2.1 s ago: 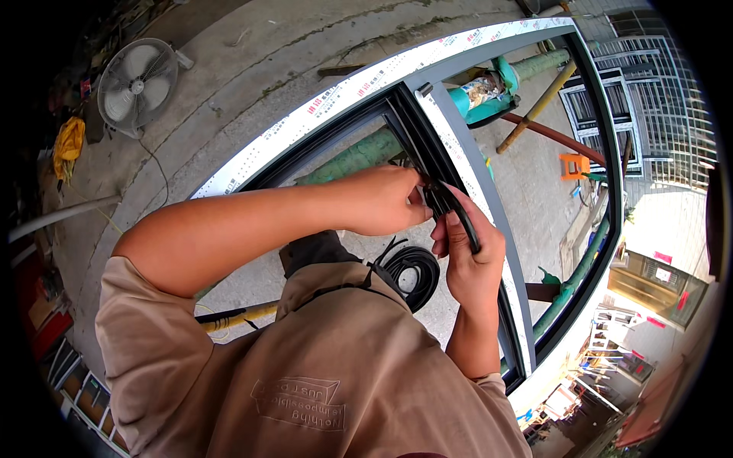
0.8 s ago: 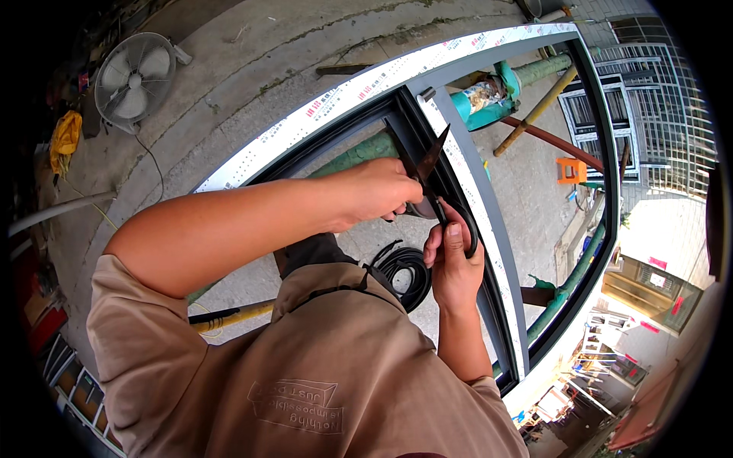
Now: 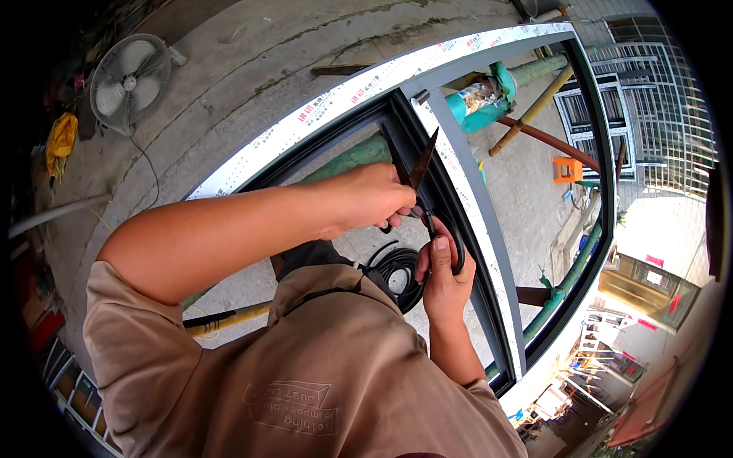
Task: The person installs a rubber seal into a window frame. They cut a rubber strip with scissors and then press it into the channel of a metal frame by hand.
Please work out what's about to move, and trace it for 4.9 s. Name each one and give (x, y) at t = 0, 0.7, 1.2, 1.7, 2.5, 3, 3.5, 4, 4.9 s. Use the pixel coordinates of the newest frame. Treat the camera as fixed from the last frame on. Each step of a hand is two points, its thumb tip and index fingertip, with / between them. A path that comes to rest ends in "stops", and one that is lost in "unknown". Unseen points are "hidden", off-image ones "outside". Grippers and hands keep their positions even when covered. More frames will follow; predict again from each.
black-handled scissors: (413, 192) (423, 196) (428, 181) (427, 189) (437, 206) (447, 205) (390, 211) (306, 287) (221, 357)
left hand: (414, 202)/(409, 208) (419, 211)/(417, 214) (430, 206)/(429, 195) (428, 214)/(427, 212) (424, 237)/(425, 226) (417, 233)/(419, 213) (386, 243)/(370, 241) (312, 306)/(300, 308) (245, 371)/(238, 373)
right hand: (440, 236)/(427, 217) (450, 235)/(439, 222) (464, 202)/(453, 197) (470, 216)/(452, 208) (483, 239)/(462, 226) (496, 247)/(472, 233) (438, 252)/(427, 234) (363, 313)/(356, 300) (252, 376)/(233, 348)

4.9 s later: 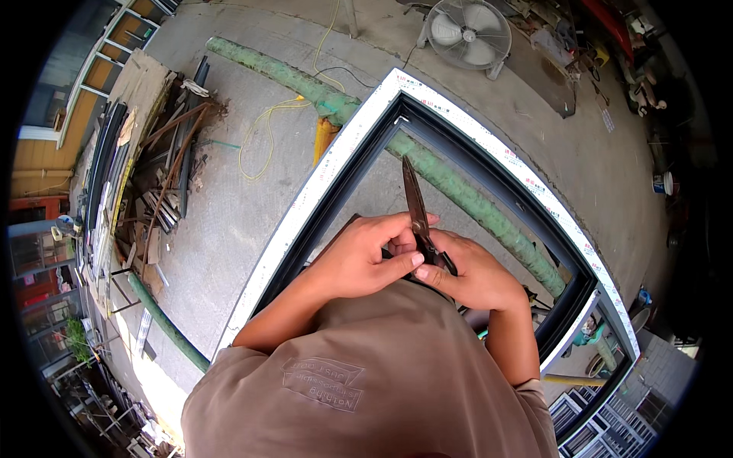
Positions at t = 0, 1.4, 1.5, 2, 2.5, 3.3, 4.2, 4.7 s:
black-handled scissors: (420, 229) (298, 318) (302, 302) (274, 301) (250, 311) (250, 303) (248, 293) (255, 297)
left hand: (417, 258)/(410, 250) (357, 342)/(360, 338) (362, 334)/(365, 328) (382, 324)/(383, 319) (333, 315)/(334, 311) (297, 304)/(296, 308) (284, 295)/(282, 299) (282, 298)/(278, 298)
right hand: (420, 267)/(420, 238) (324, 304)/(324, 278) (328, 292)/(328, 265) (295, 294)/(297, 280) (259, 300)/(258, 291) (267, 303)/(251, 296) (266, 289)/(253, 291) (268, 292)/(254, 291)

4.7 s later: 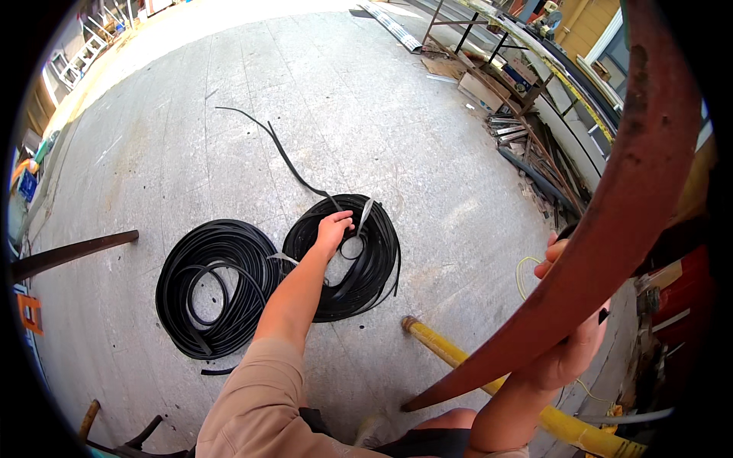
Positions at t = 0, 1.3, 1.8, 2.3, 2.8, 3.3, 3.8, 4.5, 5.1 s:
black-handled scissors: (573, 235) (517, 394) hidden hidden hidden hidden hidden hidden hidden
black rubber seal strip: (309, 187) (324, 422) hidden hidden hidden hidden hidden hidden hidden
left hand: (351, 220)/(352, 212) (329, 332)/(344, 376) outside unknown
right hand: (595, 303)/(580, 246) (486, 442)/(507, 398) unknown

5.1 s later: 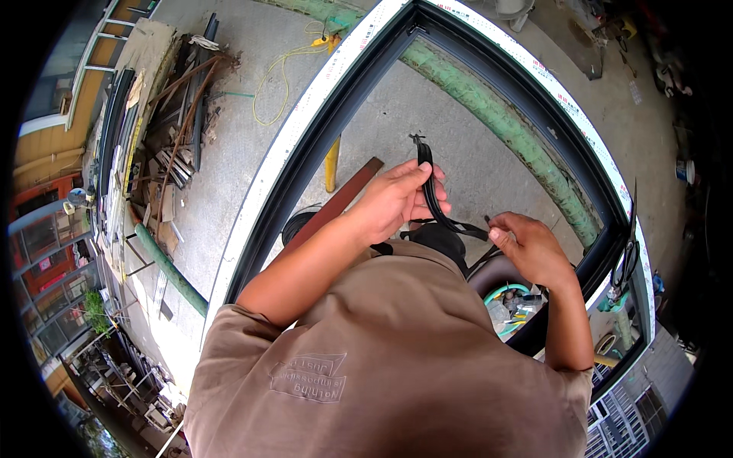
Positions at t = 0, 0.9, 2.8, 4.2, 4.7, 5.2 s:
black rubber seal strip: (434, 206) (426, 225) (462, 152) (489, 135) (493, 129) (484, 130)
left hand: (425, 165)/(439, 178) (413, 174)/(430, 176) (435, 124)/(447, 127) (479, 105)/(474, 110) (487, 114)/(481, 117) (488, 146)/(482, 153)
right hand: (493, 231)/(496, 233) (459, 286)/(463, 276) (481, 182)/(479, 172) (504, 178)/(504, 194) (508, 167)/(494, 179) (490, 172)/(486, 175)

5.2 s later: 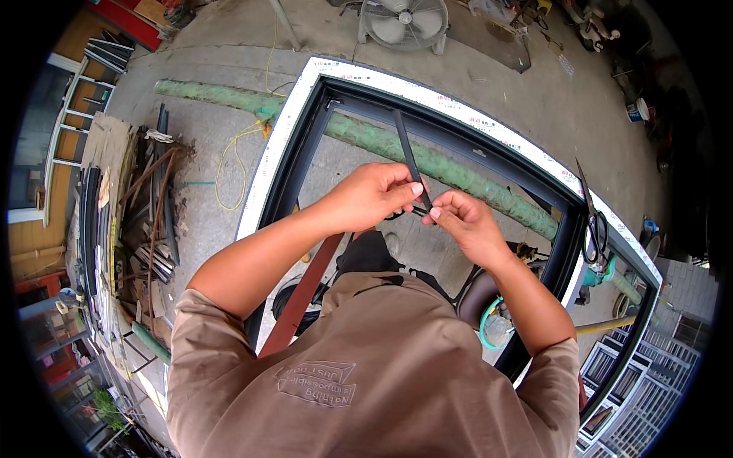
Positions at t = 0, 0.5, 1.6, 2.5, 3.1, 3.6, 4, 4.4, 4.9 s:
black rubber seal strip: (415, 174) (421, 177) (528, 200) (526, 201) (527, 196) stops
left hand: (420, 189)/(419, 196) (409, 198)/(404, 197) (505, 193)/(520, 190) (510, 194)/(520, 192) (503, 189)/(519, 188) stops
right hand: (431, 210)/(429, 213) (429, 210)/(430, 206) (544, 199)/(531, 203) (543, 201)/(530, 204) (541, 199)/(524, 204) (528, 221)/(551, 209) (530, 218)/(552, 207) (533, 218)/(555, 208) (526, 219)/(549, 211)

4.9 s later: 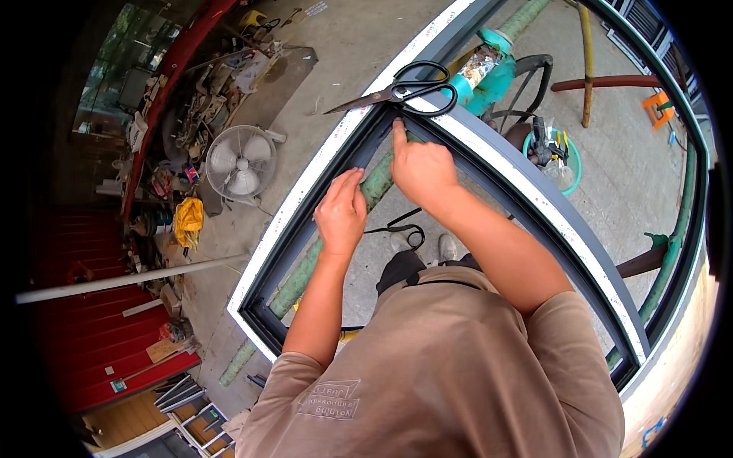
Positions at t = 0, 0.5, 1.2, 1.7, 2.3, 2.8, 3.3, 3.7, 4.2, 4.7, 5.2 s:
right hand: (403, 160)/(404, 124) (402, 162)/(405, 126) (390, 175)/(398, 162) (280, 401)/(312, 389) (264, 290)/(326, 319) (375, 280)/(407, 283) (412, 158)/(404, 120) (409, 156)/(406, 121) (406, 152)/(401, 114) (404, 165)/(395, 130) (409, 172)/(397, 131)

